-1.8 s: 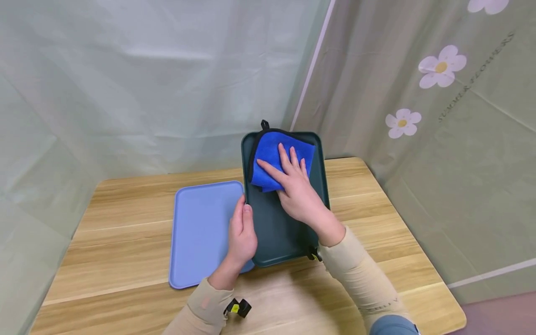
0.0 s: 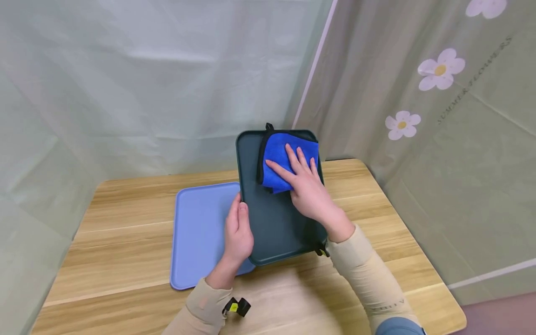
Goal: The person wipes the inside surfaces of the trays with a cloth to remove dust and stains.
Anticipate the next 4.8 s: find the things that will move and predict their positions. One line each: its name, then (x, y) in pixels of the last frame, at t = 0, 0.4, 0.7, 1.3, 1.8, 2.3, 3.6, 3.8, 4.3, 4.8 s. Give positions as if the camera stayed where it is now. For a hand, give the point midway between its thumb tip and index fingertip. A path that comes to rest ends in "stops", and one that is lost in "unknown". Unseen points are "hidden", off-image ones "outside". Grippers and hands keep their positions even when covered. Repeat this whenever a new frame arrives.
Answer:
blue cloth with black trim: (288, 161) (291, 159) (290, 160) (282, 162) (267, 174) (270, 174) (276, 174) (267, 178) (263, 184) (269, 181)
left hand: (234, 196) (233, 197) (234, 196) (234, 194) (230, 192) (234, 192) (228, 191) (226, 191) (223, 191) (228, 189)
right hand: (271, 174) (274, 172) (273, 172) (264, 176) (250, 189) (256, 188) (254, 187) (249, 193) (247, 198) (254, 196)

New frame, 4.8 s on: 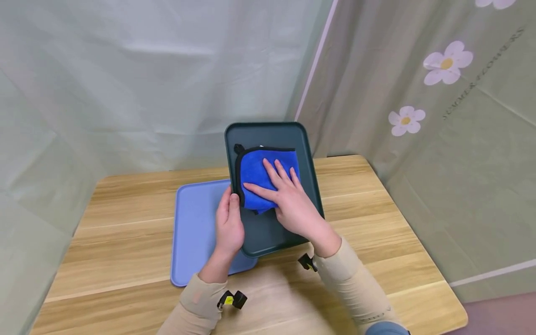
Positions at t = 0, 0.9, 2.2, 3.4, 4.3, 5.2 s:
dark green tray: (273, 187) (270, 184) (269, 183) (266, 183) stops
blue cloth with black trim: (269, 179) (283, 170) (262, 185) (281, 180) (260, 192) (260, 192)
left hand: (228, 186) (223, 187) (221, 185) (219, 185) stops
right hand: (254, 193) (268, 184) (250, 202) (267, 194) (247, 209) (249, 209)

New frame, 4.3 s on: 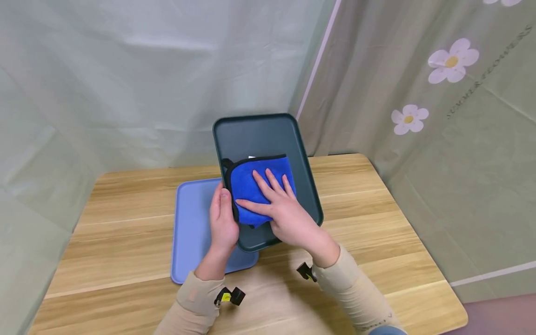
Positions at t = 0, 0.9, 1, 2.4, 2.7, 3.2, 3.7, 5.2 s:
blue cloth with black trim: (261, 190) (261, 190) (263, 188) (267, 189) (259, 195) (256, 200) (272, 192) (256, 203)
left hand: (219, 181) (216, 181) (216, 181) (211, 181) (215, 180) (214, 181) (212, 179) (207, 180)
right hand: (248, 207) (250, 207) (251, 206) (253, 199) (245, 211) (246, 217) (260, 208) (245, 219)

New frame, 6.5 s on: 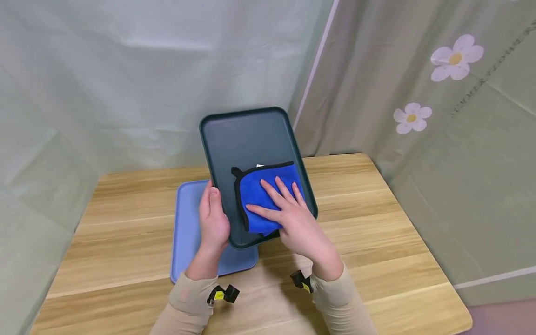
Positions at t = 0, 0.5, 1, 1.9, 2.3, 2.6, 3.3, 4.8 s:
blue cloth with black trim: (269, 197) (273, 196) (279, 194) (270, 198) (264, 201) (258, 206) (257, 208) (277, 196)
right hand: (260, 214) (263, 212) (266, 209) (255, 214) (250, 218) (247, 225) (252, 227) (263, 211)

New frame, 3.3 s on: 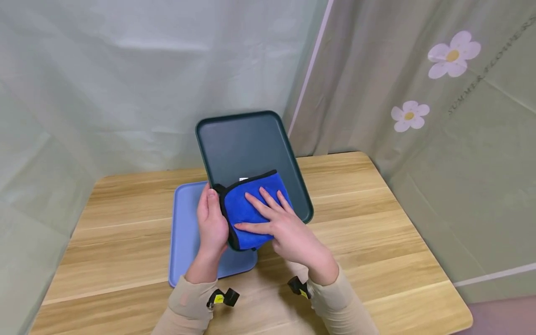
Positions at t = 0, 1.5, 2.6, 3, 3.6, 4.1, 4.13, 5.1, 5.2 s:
dark green tray: (253, 179) (252, 177) (250, 178) (249, 176) (247, 174) (245, 174) (245, 174) (240, 173) (240, 173)
blue cloth with black trim: (255, 209) (275, 197) (255, 214) (258, 211) (274, 203) (273, 203) (272, 203) (252, 214) (251, 214)
left hand: (205, 181) (202, 181) (200, 181) (196, 183) (196, 180) (193, 182) (193, 183) (186, 185) (187, 186)
right hand: (250, 229) (261, 213) (250, 236) (255, 232) (266, 219) (262, 218) (261, 219) (243, 235) (244, 236)

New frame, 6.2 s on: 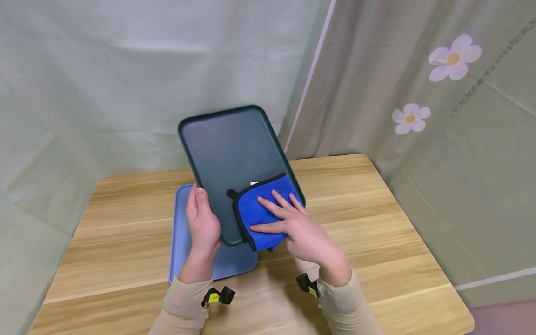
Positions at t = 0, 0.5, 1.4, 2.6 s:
blue cloth with black trim: (268, 211) (274, 207) (253, 213) (275, 202)
right hand: (264, 230) (269, 223) (246, 235) (267, 218)

